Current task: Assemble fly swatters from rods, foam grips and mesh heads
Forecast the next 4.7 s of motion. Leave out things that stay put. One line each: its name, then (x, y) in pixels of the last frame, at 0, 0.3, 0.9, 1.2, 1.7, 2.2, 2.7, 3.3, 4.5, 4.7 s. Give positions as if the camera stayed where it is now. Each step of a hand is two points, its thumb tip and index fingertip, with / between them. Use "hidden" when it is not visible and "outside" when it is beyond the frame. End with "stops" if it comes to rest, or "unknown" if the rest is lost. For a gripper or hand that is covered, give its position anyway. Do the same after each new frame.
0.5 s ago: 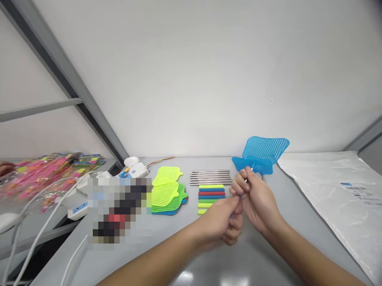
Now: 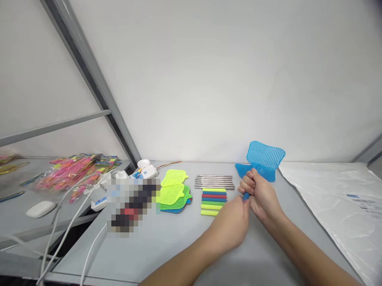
blue telescopic fly swatter: (251, 184) (253, 185) (234, 190) (247, 197) (229, 197) (245, 203) (236, 198) (239, 193) (280, 177) (281, 181)
left hand: (253, 200)/(248, 214) (251, 199)/(250, 216) (235, 188)/(236, 202) (236, 210)/(230, 226) (224, 197)/(217, 214) (221, 220)/(211, 234) (217, 209)/(216, 226) (217, 208)/(213, 224) (213, 203)/(211, 218) (217, 206)/(215, 221)
right hand: (251, 167)/(253, 179) (252, 166)/(254, 177) (238, 175)/(233, 192) (269, 155)/(267, 167) (252, 165)/(245, 176) (308, 153)/(302, 159) (274, 155)/(268, 164) (259, 164)/(248, 175) (282, 168)/(270, 179) (256, 179)/(243, 192)

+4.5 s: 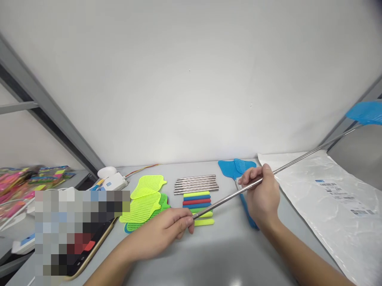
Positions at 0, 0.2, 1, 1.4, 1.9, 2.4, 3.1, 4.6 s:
blue telescopic fly swatter: (266, 176) (267, 181) (249, 174) (238, 183) (221, 196) (203, 208) (198, 207) (259, 187)
left hand: (193, 217)/(192, 235) (198, 221)/(197, 239) (201, 217)/(200, 237) (201, 216)/(200, 238) (199, 216)/(199, 238) (196, 211)/(196, 233) (196, 206)/(195, 228) (248, 231)/(255, 210)
right hand: (266, 166)/(255, 179) (241, 181)/(227, 199) (238, 177)/(222, 179) (220, 189)/(205, 186) (219, 191)/(203, 184) (205, 201)/(192, 201) (214, 184)/(206, 184) (262, 199)/(262, 192)

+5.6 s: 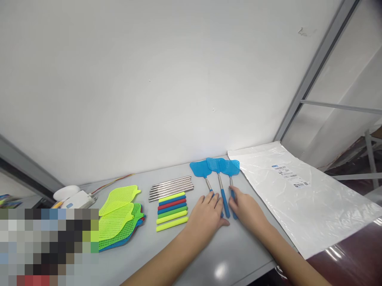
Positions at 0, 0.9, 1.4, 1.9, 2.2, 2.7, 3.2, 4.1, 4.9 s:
blue telescopic fly swatter: (232, 184) (228, 182) (223, 185) stops
blue telescopic fly swatter: (209, 185) (208, 185) (189, 178) stops
blue telescopic fly swatter: (221, 184) (219, 183) (198, 189) stops
telescopic metal rod: hidden hidden (165, 186) (165, 186) (164, 184) (175, 192) (196, 198) (164, 204) (135, 224)
neon yellow foam grip: (172, 224) (172, 224) (172, 224) (172, 224) (172, 224) (175, 230) (189, 239) (170, 231) (174, 228)
left hand: (228, 223)/(223, 199) (233, 219)/(226, 198) (170, 220)/(165, 212) (119, 211)/(124, 203) (125, 207)/(131, 199) (163, 240)/(163, 239) (178, 255)/(179, 246) (171, 238)/(171, 234) (173, 239)/(172, 237)
right hand: (231, 196)/(229, 187) (229, 192)/(226, 185) (215, 195)/(215, 190) (163, 184)/(165, 187) (163, 184)/(165, 185) (190, 190)/(187, 188) (207, 185)/(202, 191) (190, 172)/(191, 200) (151, 214)/(141, 213)

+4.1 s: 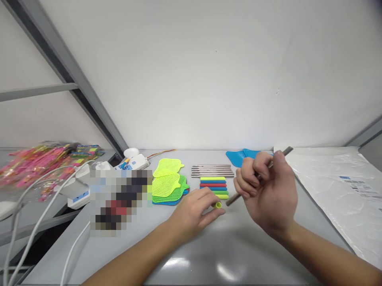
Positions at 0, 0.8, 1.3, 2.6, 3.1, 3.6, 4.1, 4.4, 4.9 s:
telescopic metal rod: (260, 176) (221, 188) (221, 173) (194, 189) (193, 193) (193, 192) (194, 190) (197, 192) (210, 194)
neon yellow foam grip: (218, 205) (220, 203) (201, 197) (207, 215) (203, 230) (201, 226) (200, 226) (201, 228) (202, 233)
neon yellow mesh swatter head: (168, 167) (168, 167) (168, 167) (168, 167) (167, 171) (168, 170) (174, 151) (211, 144) (228, 158)
left hand: (223, 211)/(220, 208) (222, 213)/(218, 210) (181, 171)/(204, 189) (224, 211)/(220, 223) (213, 192)/(217, 213) (203, 183)/(217, 207) (202, 183)/(217, 206) (203, 185)/(218, 206) (213, 192)/(225, 216)
right hand: (275, 151)/(269, 182) (217, 184)/(205, 180) (242, 135)/(239, 165) (191, 138)/(181, 153) (170, 172)/(177, 167) (169, 178)/(175, 168) (178, 148)/(180, 154) (217, 148)/(222, 161) (229, 169)/(228, 183)

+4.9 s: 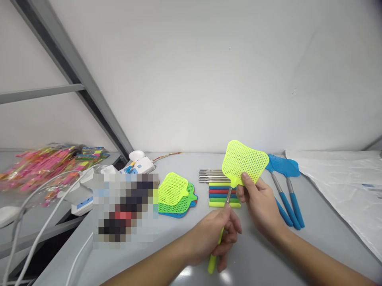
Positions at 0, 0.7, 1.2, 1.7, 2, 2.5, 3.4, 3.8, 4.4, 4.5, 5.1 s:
telescopic metal rod: (227, 205) (226, 208) (224, 206) (224, 203) (225, 217) (244, 201) (266, 183) (264, 174) (290, 170) (297, 169) (292, 168)
neon yellow foam grip: (217, 247) (213, 248) (210, 245) (207, 243) (209, 250) (195, 254) (198, 254) (198, 250) (194, 254) (195, 256) (194, 252)
neon yellow mesh swatter head: (244, 164) (240, 168) (246, 168) (244, 165) (248, 175) (307, 147) (348, 118) (342, 106) outside outside outside
left hand: (228, 201)/(241, 229) (225, 202)/(234, 232) (229, 204)/(226, 229) (223, 201)/(229, 219) (229, 205)/(234, 225) (230, 213)/(233, 236) (232, 212)/(228, 235) (230, 208)/(229, 230) (232, 216)/(225, 238) (233, 219)/(224, 240) (228, 215)/(232, 242)
right hand: (244, 176)/(243, 191) (240, 180)/(245, 198) (237, 183)/(248, 201) (230, 190)/(234, 206) (227, 193)/(228, 205) (268, 162)/(274, 173) (296, 145)/(285, 159) (240, 190)/(237, 203) (301, 147)/(295, 162) (311, 145)/(304, 162) (290, 159)/(282, 173)

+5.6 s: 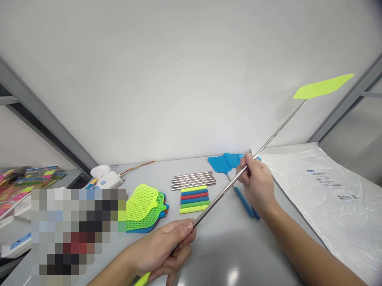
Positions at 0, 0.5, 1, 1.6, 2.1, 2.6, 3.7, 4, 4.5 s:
telescopic metal rod: (244, 170) (242, 163) (256, 157) (256, 168) (257, 168) (258, 165) (271, 169) (259, 169) (249, 176)
neon yellow foam grip: (146, 277) (144, 279) (165, 246) (186, 230) (186, 231) (186, 229) (185, 230) (187, 229) (186, 226)
neon yellow mesh swatter head: (322, 87) (313, 84) hidden hidden hidden hidden hidden (312, 110) (308, 119)
left hand: (191, 223)/(185, 246) (193, 222)/(190, 244) (187, 219)/(179, 244) (193, 220)/(191, 244) (192, 220)/(194, 243) (192, 220)/(192, 242) (191, 222)/(191, 246) (192, 219)/(191, 243) (190, 217)/(190, 240)
right hand: (246, 156)/(240, 170) (206, 191)/(208, 197) (221, 182)/(218, 193) (238, 171)/(236, 185) (211, 198)/(197, 208) (227, 179)/(206, 182) (205, 203)/(188, 195) (228, 179)/(206, 180) (243, 167)/(221, 165)

